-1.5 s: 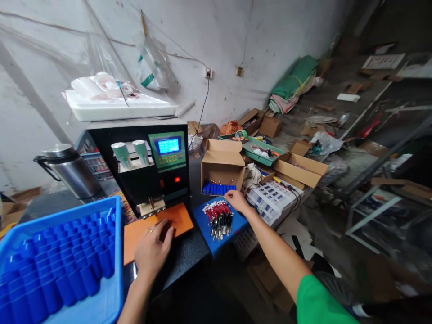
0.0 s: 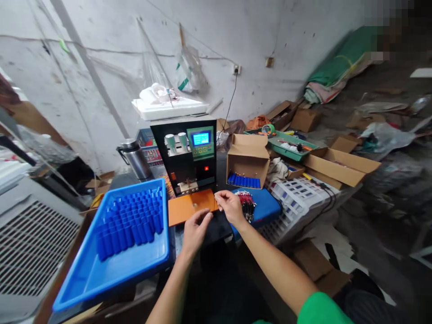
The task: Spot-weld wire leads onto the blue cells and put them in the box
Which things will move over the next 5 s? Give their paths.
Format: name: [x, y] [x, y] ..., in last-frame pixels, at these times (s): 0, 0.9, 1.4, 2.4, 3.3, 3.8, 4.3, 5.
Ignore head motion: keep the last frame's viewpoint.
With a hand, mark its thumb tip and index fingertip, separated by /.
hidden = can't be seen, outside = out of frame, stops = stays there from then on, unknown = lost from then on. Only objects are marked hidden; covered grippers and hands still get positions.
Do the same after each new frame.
blue cylindrical battery cell: hidden hidden [154, 232] [192, 199] [190, 200] [191, 200] [192, 200] [194, 201]
red and black wire lead: [215, 206] [208, 221] [210, 220] [198, 195] [195, 195] [196, 195] [198, 198] [201, 200]
left hand: [211, 213]/[211, 210] [160, 234]/[160, 220] [159, 230]/[157, 225] [196, 202]/[194, 196] [195, 202]/[193, 196] [196, 201]/[194, 196] [197, 201]/[195, 197] [192, 214]/[193, 215]
right hand: [216, 195]/[216, 196] [203, 220]/[205, 225] [205, 219]/[207, 224] [197, 193]/[196, 196] [192, 194]/[191, 196] [192, 194]/[191, 196] [197, 198]/[202, 205] [199, 196]/[203, 204]

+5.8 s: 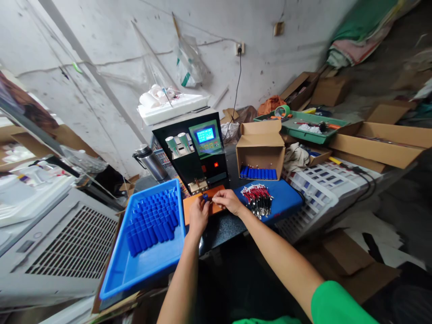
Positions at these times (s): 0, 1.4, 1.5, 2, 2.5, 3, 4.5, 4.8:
blue cylindrical battery cell: hidden [204, 198] [204, 197] [203, 197] [203, 198] [202, 198] [245, 167] [246, 167]
red and black wire lead: [213, 199] [209, 194] [208, 194] [207, 192] [207, 193] [207, 193] [247, 164] hidden
right hand: [212, 199]/[215, 201] [207, 191]/[208, 194] [205, 192]/[207, 195] [203, 193]/[205, 194] [204, 193]/[205, 195] [205, 192]/[206, 196] [247, 165]/[245, 164] [264, 174]/[261, 177]

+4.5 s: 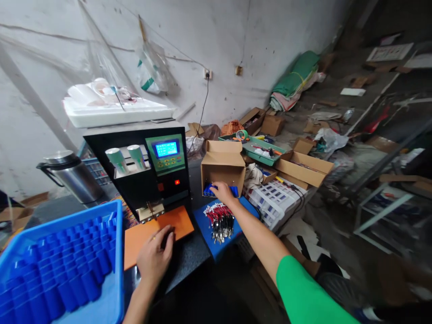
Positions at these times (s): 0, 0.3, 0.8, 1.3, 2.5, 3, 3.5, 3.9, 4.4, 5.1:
blue cylindrical battery cell: hidden hidden hidden hidden hidden hidden [121, 265] [158, 234] stops
red and black wire lead: hidden hidden [228, 206] [235, 190] [153, 282] [174, 268] [182, 253] [184, 232] [167, 223] [164, 223]
left hand: [172, 234]/[171, 227] [173, 233]/[171, 226] [172, 233]/[171, 226] [172, 233]/[171, 226] [146, 287]/[153, 290] [91, 311]/[92, 289] [135, 259]/[130, 246] [165, 235]/[166, 232] [165, 234]/[163, 227] [163, 234]/[162, 226]
right hand: [213, 187]/[212, 186] [230, 196]/[227, 199] [228, 203]/[229, 207] [235, 185]/[236, 188] [154, 280]/[160, 279] [165, 273]/[171, 276] [176, 252]/[181, 257] [182, 232]/[184, 235] [165, 222]/[165, 226] [161, 223]/[161, 226]

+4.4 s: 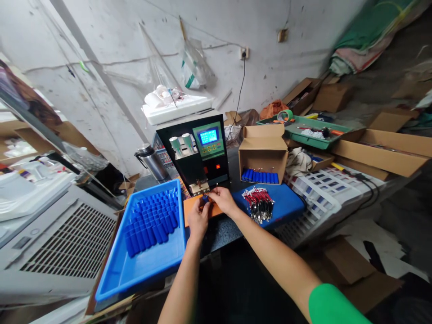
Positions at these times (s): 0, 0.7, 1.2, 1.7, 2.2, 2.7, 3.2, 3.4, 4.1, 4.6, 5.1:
red and black wire lead: [210, 193] [208, 194] [207, 194] [211, 196] [214, 199] [212, 201] [214, 202] [215, 200] [217, 200] [215, 197] [210, 196]
left hand: [208, 202]/[207, 197] [208, 202]/[206, 197] [208, 202]/[206, 198] [208, 202]/[207, 198] [201, 208]/[203, 206] [207, 211]/[209, 211] [206, 212]/[208, 207] [211, 211]/[212, 200] [214, 210]/[213, 199] [211, 200]/[210, 200] [209, 201]/[209, 198]
right hand: [208, 193]/[208, 196] [205, 194]/[206, 196] [206, 194]/[206, 196] [209, 197]/[212, 201] [211, 195]/[216, 202] [209, 200]/[213, 203] [212, 201]/[214, 202] [216, 196]/[218, 199] [217, 195]/[218, 198] [218, 193]/[219, 196] [211, 192]/[211, 195]

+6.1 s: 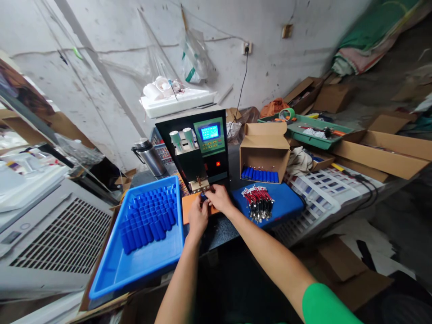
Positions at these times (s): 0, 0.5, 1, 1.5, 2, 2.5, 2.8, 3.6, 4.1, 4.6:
blue cylindrical battery cell: [203, 197] [203, 198] [204, 199] [204, 199] [206, 198] [209, 192] [250, 166] stops
red and black wire lead: [207, 192] [207, 192] [207, 193] [207, 193] [210, 197] [211, 190] [253, 163] [254, 165] hidden hidden
right hand: [205, 192]/[206, 194] [205, 192]/[206, 194] [205, 193]/[207, 195] [205, 192]/[206, 194] [207, 199]/[209, 198] [210, 193]/[210, 189] [248, 168]/[248, 162] [250, 171]/[248, 166] [265, 180]/[265, 184] [250, 176]/[248, 178]

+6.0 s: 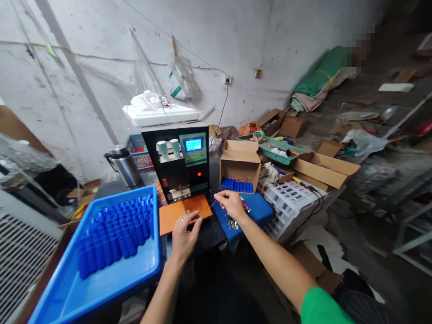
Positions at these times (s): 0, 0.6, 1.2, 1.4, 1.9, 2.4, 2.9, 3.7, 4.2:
blue cylindrical battery cell: hidden hidden hidden [150, 236] [145, 230] [185, 208] stops
red and black wire lead: [214, 202] [186, 228] [196, 229] [198, 229] [205, 220] [204, 209] [191, 201] stops
left hand: [200, 218]/[198, 212] [185, 230]/[186, 235] [146, 249]/[144, 230] [150, 245]/[152, 226] [155, 229]/[149, 222] [190, 209]/[188, 206] stops
right hand: [214, 194]/[216, 199] [185, 228]/[185, 229] [191, 228]/[192, 233] [192, 229]/[193, 234] [200, 218]/[200, 223] [203, 207]/[202, 211] [191, 200]/[190, 203] [187, 202]/[186, 204] [187, 202]/[186, 204]

